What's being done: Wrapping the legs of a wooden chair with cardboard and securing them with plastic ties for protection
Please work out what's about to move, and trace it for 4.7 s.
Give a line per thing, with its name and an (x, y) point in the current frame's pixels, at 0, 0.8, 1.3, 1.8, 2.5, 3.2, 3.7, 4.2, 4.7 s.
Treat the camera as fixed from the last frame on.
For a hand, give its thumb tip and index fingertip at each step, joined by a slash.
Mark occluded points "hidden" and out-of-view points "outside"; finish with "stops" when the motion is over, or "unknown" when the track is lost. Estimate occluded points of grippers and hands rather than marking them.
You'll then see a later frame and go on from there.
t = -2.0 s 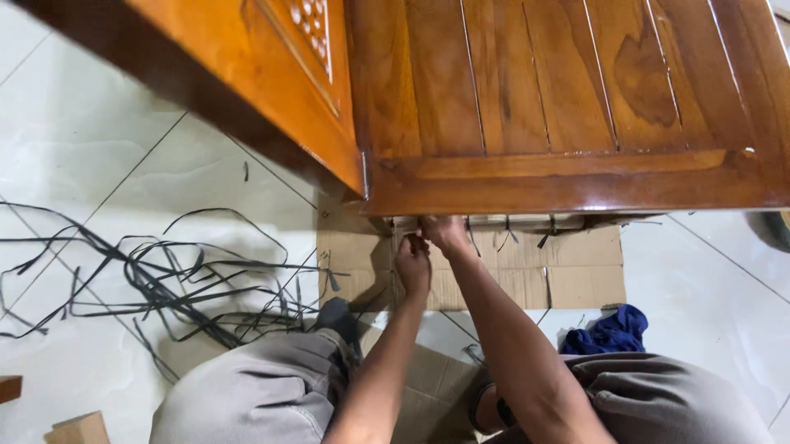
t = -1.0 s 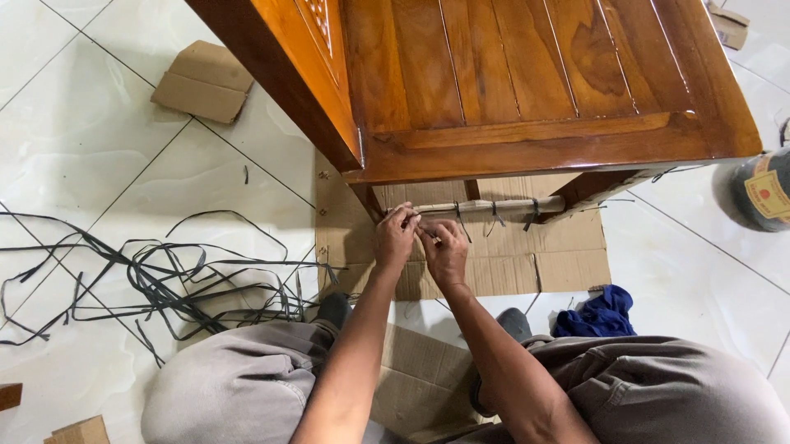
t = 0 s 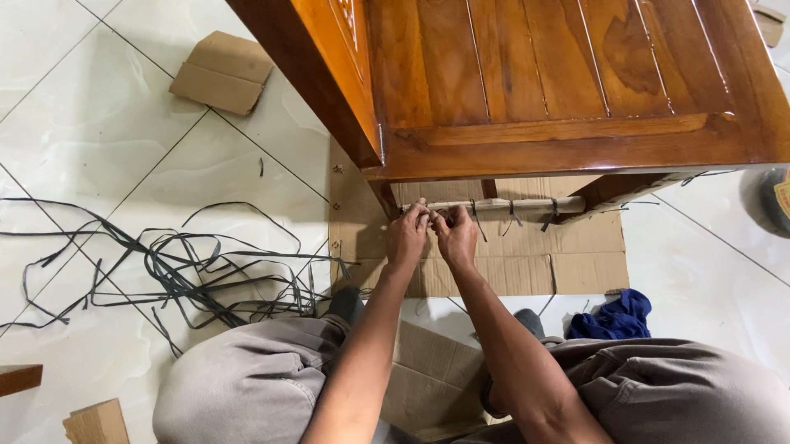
left hand: (424, 220)/(427, 216) (421, 213)/(425, 209) (424, 221)/(428, 216) (417, 207)/(420, 207) (419, 192)/(422, 193) (421, 200)/(414, 184) (427, 211)/(419, 201) (426, 209)/(426, 206) (428, 210)/(429, 204)
right hand: (436, 214)/(445, 217) (429, 218)/(433, 224) (435, 213)/(435, 225) (436, 216)/(434, 225) (433, 228)/(429, 219) (431, 240)/(427, 225) (431, 240)/(426, 230) (433, 242)/(429, 232) (438, 228)/(436, 217)

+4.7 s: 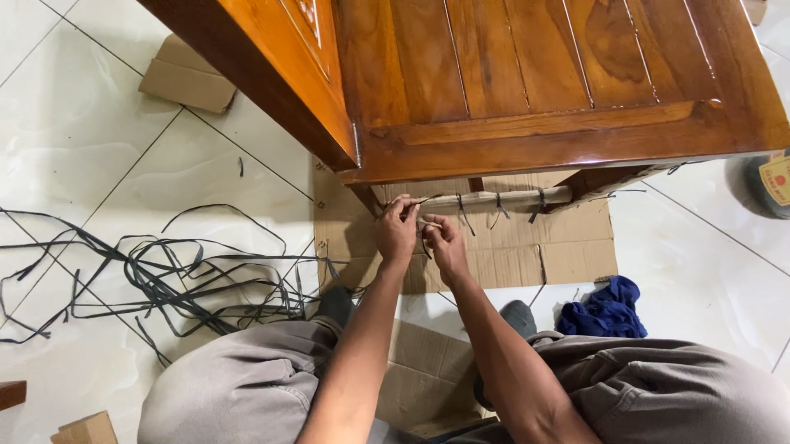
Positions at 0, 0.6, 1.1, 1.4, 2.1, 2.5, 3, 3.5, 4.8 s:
right hand: (428, 228)/(426, 217) (422, 224)/(421, 220) (426, 222)/(421, 217) (423, 209)/(430, 200) (422, 214)/(420, 212) (421, 213)/(426, 213) (424, 213)/(424, 213) (427, 214)/(426, 223) (421, 261)/(422, 261)

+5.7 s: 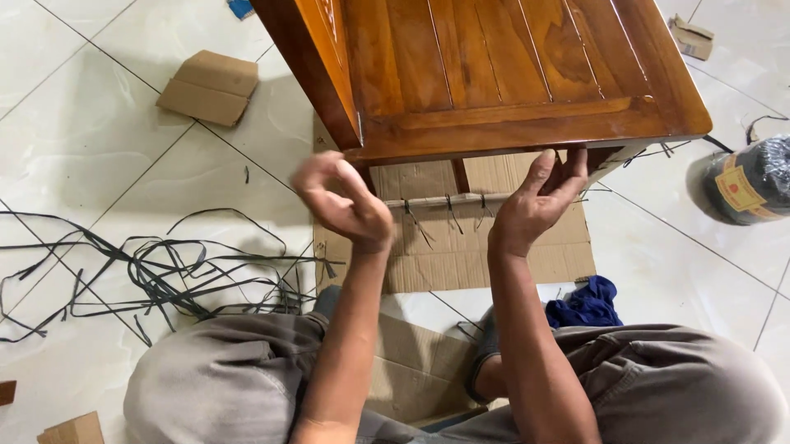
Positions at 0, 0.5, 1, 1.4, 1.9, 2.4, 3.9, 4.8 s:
varnished wooden chair: (469, 68) (454, 60) (476, 61) (478, 71) (481, 62) (478, 62) (431, 46) (431, 46)
large flat cardboard sheet: (454, 222) (454, 222) (445, 197) (438, 177) (445, 166) (435, 180) (489, 130) (489, 130)
left hand: (341, 161)/(332, 152) (326, 139)/(316, 116) (350, 134)/(340, 95) (390, 124)/(378, 91) (402, 129)/(419, 126) (436, 163)/(448, 155) (511, 288)/(512, 297) (531, 298)/(532, 300)
right hand: (544, 152)/(583, 144) (510, 142)/(580, 146) (523, 111)/(597, 117) (551, 85)/(621, 78) (583, 65)/(636, 46) (592, 83)/(634, 49) (515, 283)/(516, 282) (567, 314)/(566, 312)

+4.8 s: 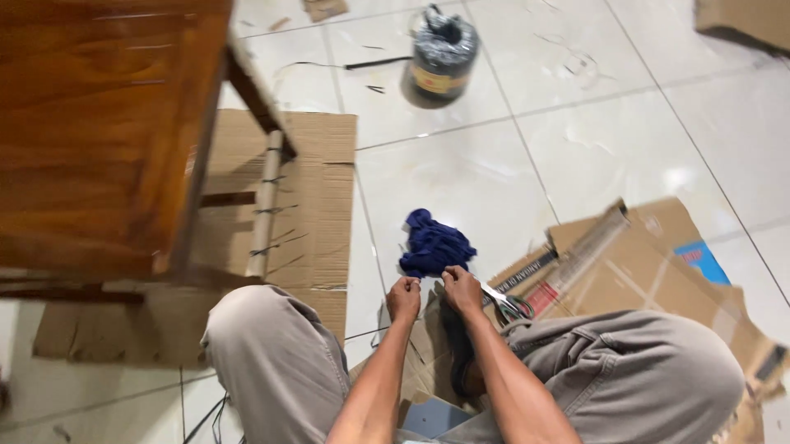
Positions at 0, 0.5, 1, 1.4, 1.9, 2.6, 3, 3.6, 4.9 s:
scissors: (506, 302) (506, 302) (500, 289) (490, 282) (478, 254) (480, 270) stops
cardboard strip with red and blue print: hidden (671, 351) (671, 351) (671, 351) (671, 351) (671, 351) (671, 351) (650, 389) (610, 300)
left hand: (415, 282)/(418, 281) (444, 282)/(446, 282) (447, 283)/(450, 284) (445, 282)/(449, 283) (443, 276)/(446, 277) (489, 301)/(494, 301) (522, 332)/(523, 333) (543, 403)/(531, 377) (525, 336)/(526, 321)
right hand: (445, 274)/(446, 270) (515, 287)/(523, 283) (499, 300)/(505, 289) (488, 298)/(501, 283) (478, 272)/(481, 263) (501, 288)/(500, 284) (535, 318)/(533, 313) (630, 415)/outside (567, 378)/(585, 374)

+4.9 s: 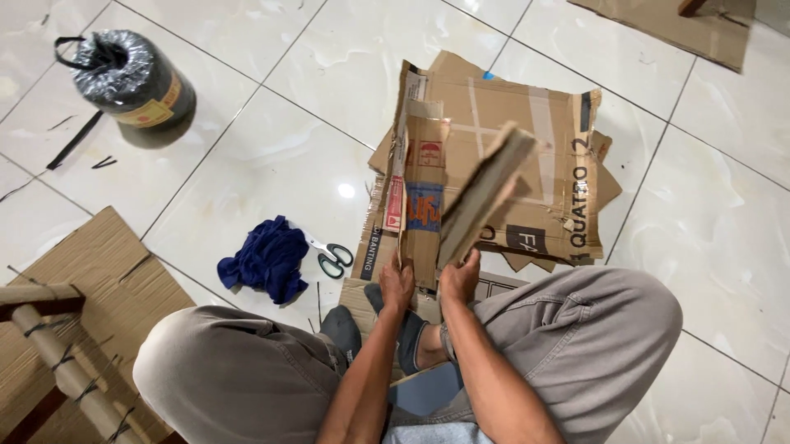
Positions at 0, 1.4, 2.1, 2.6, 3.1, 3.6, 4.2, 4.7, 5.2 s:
cardboard strip with red and blue print: (423, 197) (302, 196) (329, 213) (318, 205) stops
plain brown cardboard strip: (485, 195) (383, 178) (400, 176) (393, 176) (379, 178) (304, 198) (265, 181) (262, 221) (195, 317)
cardboard strip with clear tape: hidden (390, 174) (390, 174) (390, 174) (390, 174) (342, 181) (341, 197) stops
narrow folded cardboard strip: hidden hidden hidden hidden hidden (344, 196) (335, 221) (310, 266) (310, 266)
left hand: (408, 262)/(402, 248) (323, 244)/(316, 239) (334, 259)/(324, 248) (354, 253)/(344, 226) (350, 262)/(344, 232) (316, 255)/(313, 248) (294, 244)/(290, 236) (286, 300)/(284, 288) (248, 372)/(230, 357)
right hand: (457, 264)/(467, 249) (361, 245)/(359, 240) (372, 234)/(385, 223) (369, 244)/(376, 245) (365, 250)/(373, 248) (364, 254)/(369, 251) (347, 236)/(353, 223) (294, 228)/(282, 238) (217, 351)/(222, 316)

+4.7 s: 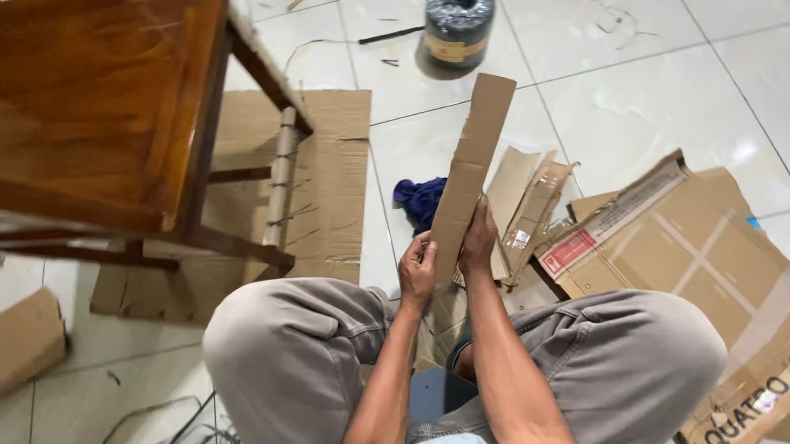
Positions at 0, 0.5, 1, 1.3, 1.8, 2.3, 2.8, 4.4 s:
plain brown cardboard strip: (470, 175) (378, 202) (288, 253) (275, 269) (242, 270) (231, 259) (233, 256) (291, 225)
left hand: (433, 245)/(438, 235) (366, 269)/(365, 249) (294, 290)/(291, 272) (305, 280)/(266, 283) (250, 270)/(204, 280) (263, 234)/(209, 246) (258, 240)/(224, 237) (276, 312)/(266, 310)
right hand: (484, 199)/(465, 199) (371, 236)/(388, 217) (316, 296)/(330, 264) (304, 305)/(311, 274) (289, 283)/(282, 256) (268, 279)/(268, 239) (276, 274)/(257, 245) (296, 254)/(307, 223)

